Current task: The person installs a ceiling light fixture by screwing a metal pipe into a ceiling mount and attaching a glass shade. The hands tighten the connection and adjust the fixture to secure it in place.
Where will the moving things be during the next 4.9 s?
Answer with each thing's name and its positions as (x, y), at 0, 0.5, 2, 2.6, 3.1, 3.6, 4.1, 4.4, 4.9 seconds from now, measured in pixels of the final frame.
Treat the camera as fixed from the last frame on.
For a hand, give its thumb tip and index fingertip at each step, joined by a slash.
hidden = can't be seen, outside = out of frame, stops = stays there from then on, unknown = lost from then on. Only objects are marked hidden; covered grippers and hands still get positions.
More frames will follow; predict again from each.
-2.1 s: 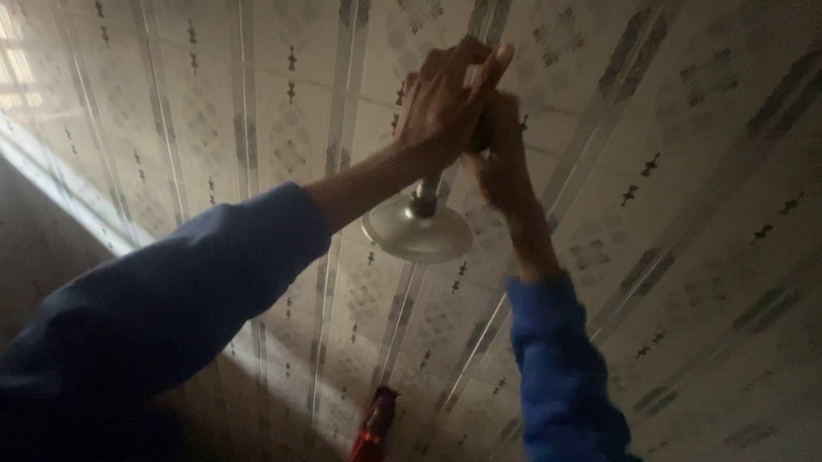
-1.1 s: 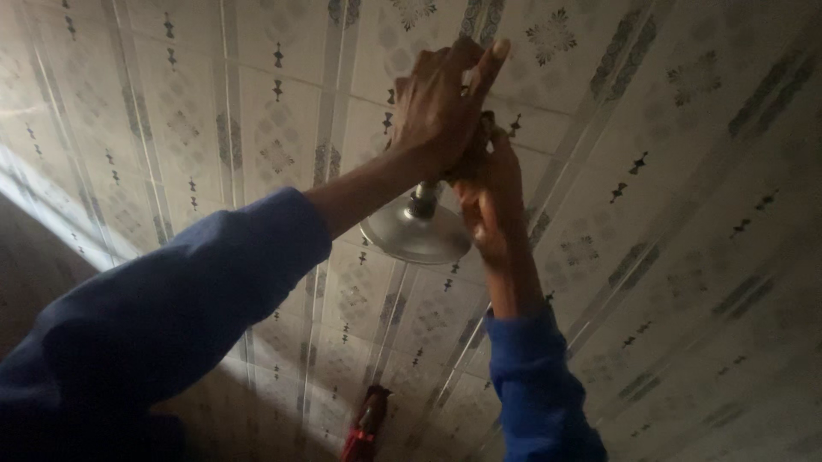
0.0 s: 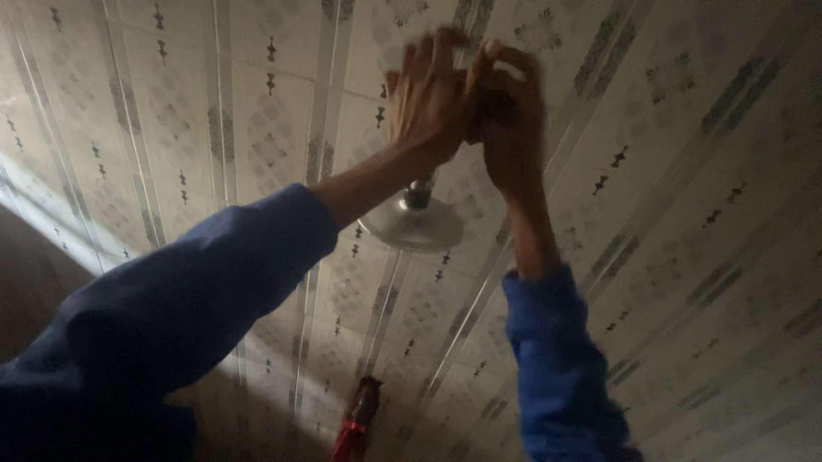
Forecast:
dark patterned cleaning rag: (491, 110) hidden (399, 254) (399, 184) (435, 211) (428, 233) (418, 257) (472, 235) (398, 247)
left hand: (486, 76)/(497, 37) (510, 79)/(485, 62) (522, 142)/(452, 150) (523, 134)/(471, 140) (523, 134)/(467, 143) (524, 137)/(458, 148) (521, 139)/(461, 148) (520, 135)/(454, 144) (523, 133)/(475, 150)
right hand: (473, 93)/(470, 81) (468, 59)/(449, 42) (383, 273)/(386, 248) (413, 170)/(393, 166) (447, 215)/(443, 202) (337, 240)/(353, 235) (418, 275)/(417, 260) (465, 243)/(477, 222) (406, 240)/(395, 225)

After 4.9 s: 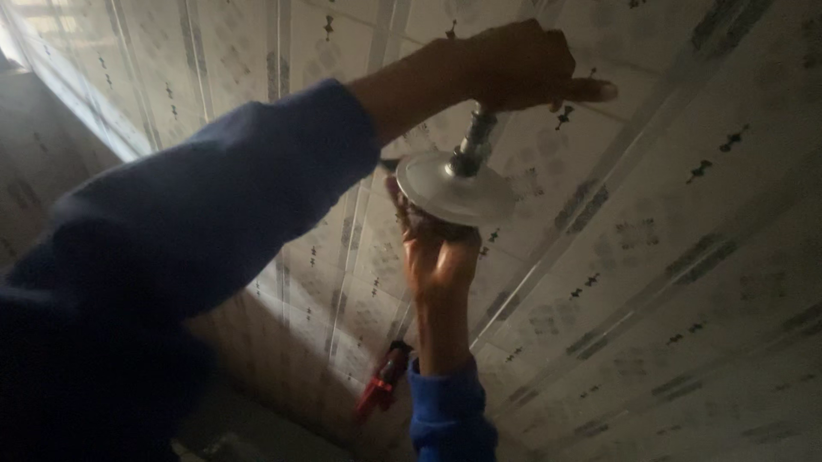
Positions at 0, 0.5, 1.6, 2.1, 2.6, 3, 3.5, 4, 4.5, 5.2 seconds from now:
dark patterned cleaning rag: (434, 218) (512, 259) (501, 173) (377, 183) (424, 268) (503, 186) (489, 176) (570, 200) (447, 195) (436, 209)
left hand: (606, 94)/(541, 115) (608, 95)/(541, 119) (602, 102)/(539, 107) (610, 94)/(543, 119) (607, 97)/(540, 120) (608, 98)/(553, 113) (600, 105)/(582, 101) (601, 79)/(648, 36) (609, 59)/(574, 97) (611, 83)/(547, 120)
right hand: (444, 211)/(434, 193) (555, 283)/(546, 257) (494, 162)/(485, 145) (375, 193)/(392, 181) (398, 281)/(407, 249) (513, 158)/(502, 146) (482, 147)/(470, 142) (572, 178)/(559, 180) (438, 226)/(448, 200) (425, 229)/(435, 206)

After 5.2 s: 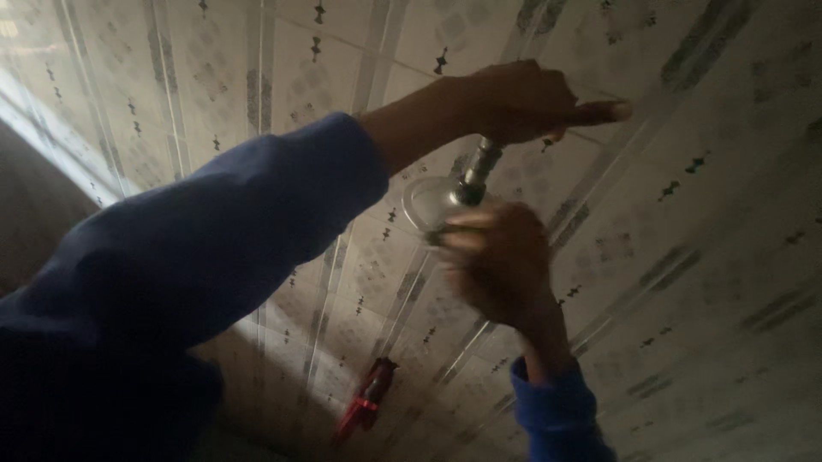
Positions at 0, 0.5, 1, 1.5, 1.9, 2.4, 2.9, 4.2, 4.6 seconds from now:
dark patterned cleaning rag: (452, 239) (483, 177) (500, 203) (471, 202) (559, 170) (505, 199) (508, 195) (490, 196) (433, 226)
left hand: (612, 119)/(543, 145) (615, 115)/(545, 138) (611, 116)/(545, 140) (611, 105)/(567, 122) (558, 86)/(607, 33) (546, 75)/(515, 80) (511, 130)/(504, 90) (528, 130)/(531, 93) (523, 129)/(529, 93)
right hand: (443, 260)/(450, 235) (494, 141)/(481, 127) (517, 184)/(493, 178) (369, 249)/(392, 235) (547, 170)/(555, 151) (500, 177)/(510, 157) (506, 180)/(512, 161) (493, 168)/(470, 164) (440, 222)/(431, 207)

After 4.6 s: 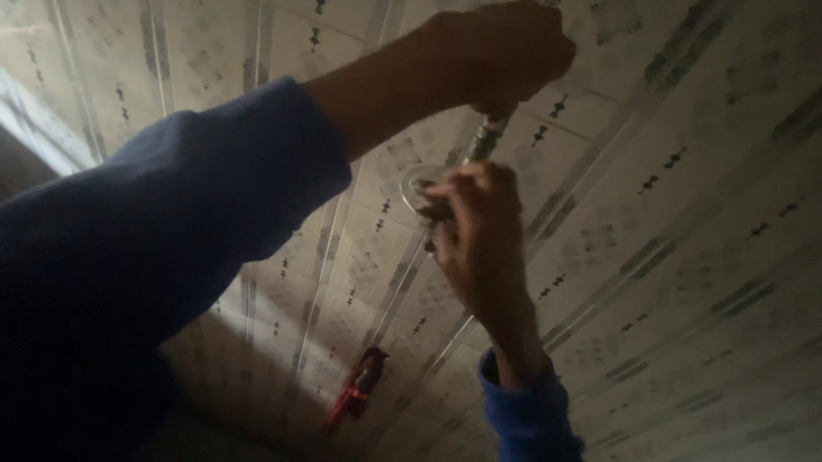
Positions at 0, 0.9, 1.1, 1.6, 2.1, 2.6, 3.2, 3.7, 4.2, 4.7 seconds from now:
dark patterned cleaning rag: (439, 212) (511, 206) (535, 189) (511, 177) (508, 103) (507, 110) (504, 161) (583, 86) (524, 101) (489, 110)
left hand: (522, 125)/(528, 91) (501, 119)/(512, 88) (506, 117)/(508, 94) (498, 109)/(518, 76) (495, 104)/(512, 38) (487, 105)/(506, 13) (505, 116)/(537, 70) (565, 137)/(605, 93) (525, 112)/(546, 81) (505, 111)/(495, 102)
right hand: (446, 209)/(438, 194) (509, 186)/(515, 164) (523, 165)/(536, 147) (543, 139)/(551, 125) (514, 57)/(519, 66) (508, 51)/(492, 79) (472, 189)/(512, 133) (572, 181)/(590, 140) (516, 366)/(502, 368) (486, 399)/(473, 402)

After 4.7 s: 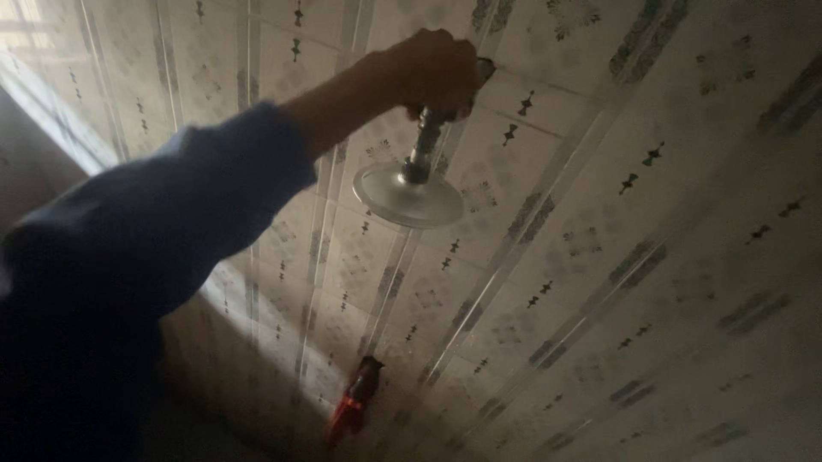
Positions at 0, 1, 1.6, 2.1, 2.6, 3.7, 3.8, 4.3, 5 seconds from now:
dark patterned cleaning rag: (439, 105) (379, 152) (429, 174) (377, 209) (360, 209) (366, 195) (374, 195) (413, 195) (419, 162)
left hand: (454, 105)/(445, 97) (370, 131)/(359, 88) (383, 196)/(383, 129) (331, 164)/(370, 120) (350, 143)/(396, 143) (352, 134)/(400, 130) (334, 130)/(397, 132) (392, 157)/(393, 128) (374, 144)/(378, 119)
right hand: (456, 406)/(445, 409) (378, 199)/(389, 155) (449, 169)/(438, 153) (364, 201)/(372, 199) (347, 201)/(354, 182) (352, 192)/(367, 185) (331, 190)/(345, 171) (437, 181)/(428, 172) (415, 152)/(408, 146)

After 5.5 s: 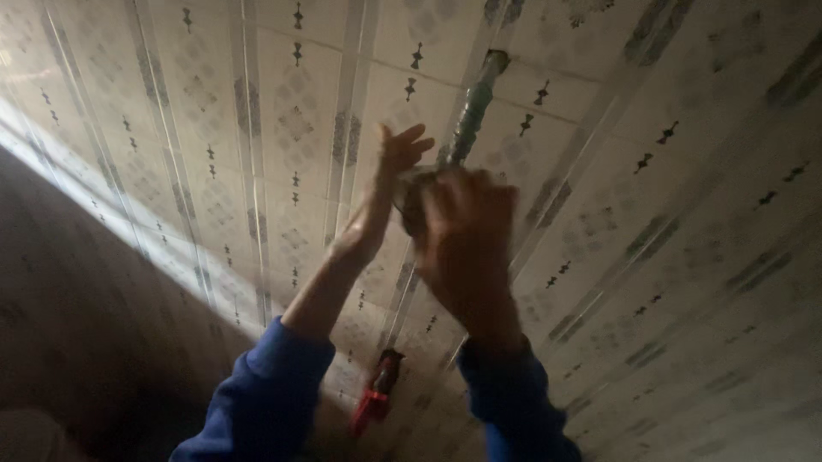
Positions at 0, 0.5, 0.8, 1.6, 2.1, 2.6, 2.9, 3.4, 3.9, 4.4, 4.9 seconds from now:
dark patterned cleaning rag: (417, 208) (398, 195) (430, 180) (439, 211) (478, 192) (464, 183) (465, 219) (462, 190) (467, 192) (472, 195) (474, 183)
left hand: (378, 147)/(416, 128) (423, 202)/(411, 146) (431, 157)/(457, 159) (453, 223)/(423, 131) (443, 167)/(447, 136) (439, 154)/(450, 136) (444, 154)/(450, 151) (443, 158)/(452, 152) (404, 148)/(436, 138) (429, 165)/(441, 130) (439, 157)/(445, 140)
right hand: (416, 220)/(425, 194) (414, 226)/(431, 175) (496, 245)/(502, 223) (434, 256)/(458, 208) (502, 180)/(487, 165) (461, 150)/(444, 158) (458, 219)/(455, 198) (458, 178)/(455, 174) (373, 222)/(384, 211) (478, 175)/(468, 168) (463, 161)/(454, 162)

